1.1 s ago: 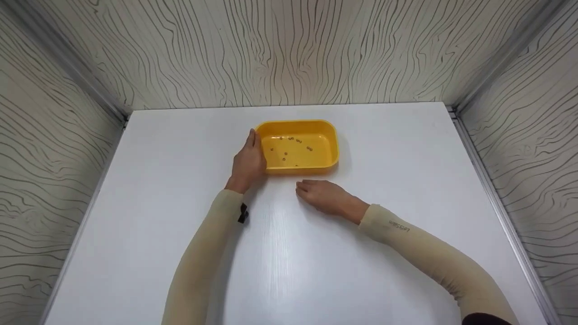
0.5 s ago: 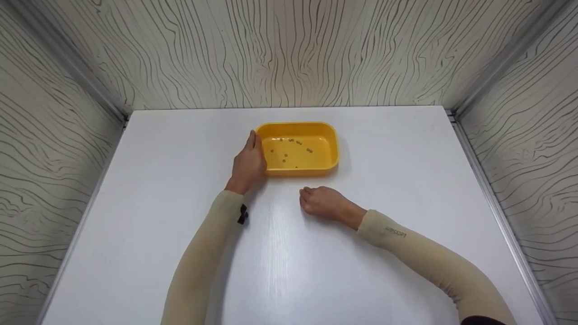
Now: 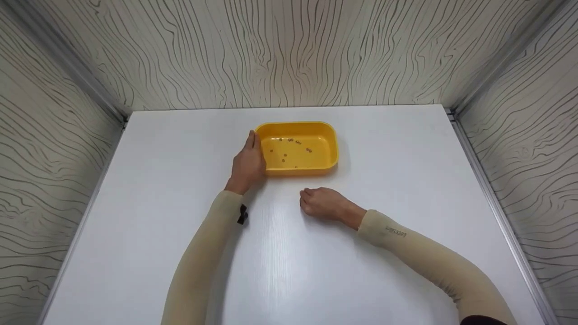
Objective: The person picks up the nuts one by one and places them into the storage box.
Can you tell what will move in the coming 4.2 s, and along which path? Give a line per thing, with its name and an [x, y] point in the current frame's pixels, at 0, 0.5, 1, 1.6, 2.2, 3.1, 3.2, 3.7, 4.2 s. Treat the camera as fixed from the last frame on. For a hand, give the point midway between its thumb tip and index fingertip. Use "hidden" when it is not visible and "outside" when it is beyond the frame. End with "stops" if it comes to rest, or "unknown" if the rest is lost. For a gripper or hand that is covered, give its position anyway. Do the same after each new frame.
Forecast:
right hand: [313, 206] [313, 208] [313, 210] [312, 208] [308, 197] [332, 159] [332, 156] [321, 146] [321, 143]

